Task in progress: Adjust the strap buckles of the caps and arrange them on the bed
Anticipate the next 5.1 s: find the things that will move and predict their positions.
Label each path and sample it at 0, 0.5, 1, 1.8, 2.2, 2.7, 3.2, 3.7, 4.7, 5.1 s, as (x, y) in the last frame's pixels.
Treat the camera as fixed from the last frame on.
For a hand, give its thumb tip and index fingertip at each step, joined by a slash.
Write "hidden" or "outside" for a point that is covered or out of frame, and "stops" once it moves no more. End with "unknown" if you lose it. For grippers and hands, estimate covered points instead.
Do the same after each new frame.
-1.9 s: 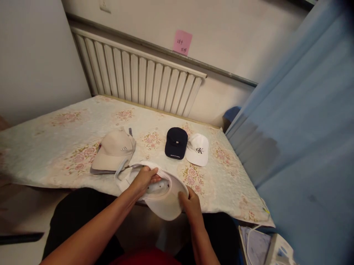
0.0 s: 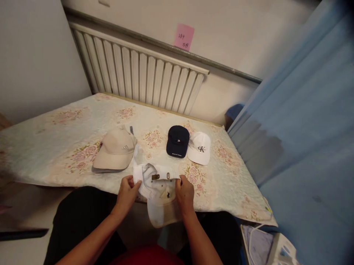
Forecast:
white cap with small dark pony logo: (160, 194) (164, 188) stops
left hand: (140, 180)/(134, 177) (150, 176)/(148, 165) (149, 170)/(150, 165) (155, 168)/(154, 166) (155, 169)/(154, 168) (154, 170)/(153, 169) (152, 171)/(153, 170) (153, 171)/(152, 170) (155, 175)/(153, 167) (153, 175)/(153, 168)
right hand: (181, 179)/(177, 182) (184, 177)/(181, 176) (187, 177)/(184, 181) stops

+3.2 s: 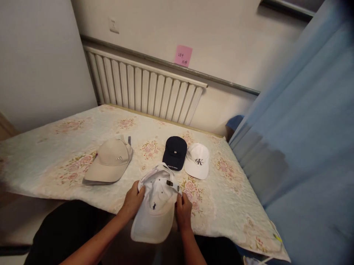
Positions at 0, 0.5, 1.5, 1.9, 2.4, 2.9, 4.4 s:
left hand: (144, 185)/(145, 184) (144, 186)/(144, 184) (146, 190)/(146, 181) (144, 190)/(146, 181) (145, 189)/(146, 184) (146, 188)/(145, 181) (142, 193)/(146, 189)
right hand: (180, 195)/(177, 200) (180, 195)/(177, 200) (180, 195)/(178, 201) (179, 195)/(178, 201) (179, 195)/(178, 202) (179, 195)/(178, 201) (169, 201)/(167, 204)

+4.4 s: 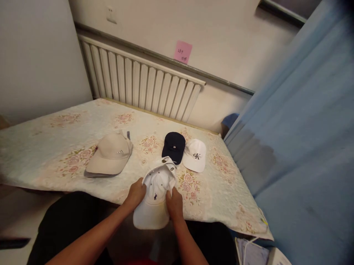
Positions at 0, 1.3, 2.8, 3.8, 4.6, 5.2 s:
left hand: (143, 184)/(147, 181) (148, 171)/(147, 164) (151, 161)/(153, 154) (159, 172)/(166, 171) (153, 177)/(155, 172) (155, 186)/(159, 184)
right hand: (170, 191)/(167, 194) (172, 180)/(169, 178) (170, 173)/(166, 166) (168, 177)/(163, 170) (170, 175)/(167, 170) (174, 176)/(170, 170)

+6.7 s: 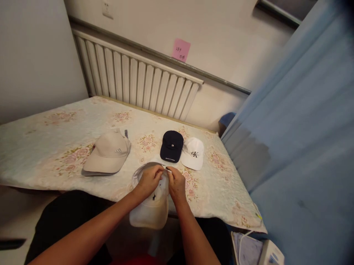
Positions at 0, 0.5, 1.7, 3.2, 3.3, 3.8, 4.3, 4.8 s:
left hand: (161, 172)/(165, 171) (157, 163)/(161, 160) (165, 160)/(163, 162) (162, 169)/(163, 167) (163, 170)/(163, 167) (164, 172)/(164, 169) stops
right hand: (170, 172)/(166, 167) (170, 172)/(166, 167) (171, 172)/(168, 167) (164, 180)/(167, 171) (164, 179)/(167, 171) (164, 173)/(165, 169) (167, 171)/(168, 169) (167, 171)/(168, 169)

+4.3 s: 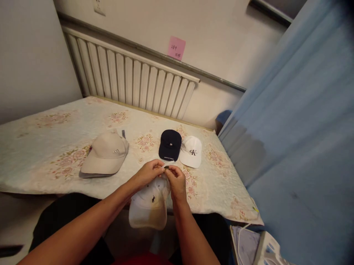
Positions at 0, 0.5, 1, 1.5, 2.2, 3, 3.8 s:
right hand: (166, 170)/(167, 167) (167, 170)/(168, 167) (170, 169)/(169, 166) stops

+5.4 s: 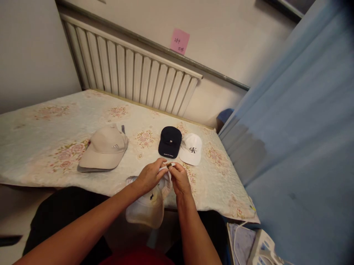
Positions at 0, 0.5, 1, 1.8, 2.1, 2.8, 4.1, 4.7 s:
left hand: (167, 169)/(167, 162) (160, 176)/(162, 174) (171, 173)/(166, 164) (167, 171)/(165, 169) (165, 171)/(164, 170) (162, 169)/(158, 172) (154, 162)/(157, 165) (158, 166)/(152, 170)
right hand: (170, 167)/(169, 165) (173, 165)/(175, 161) (171, 166)/(173, 164) (170, 170)/(166, 172) (174, 170)/(169, 171) (172, 177)/(166, 178) (162, 181)/(160, 173) (161, 182)/(157, 174)

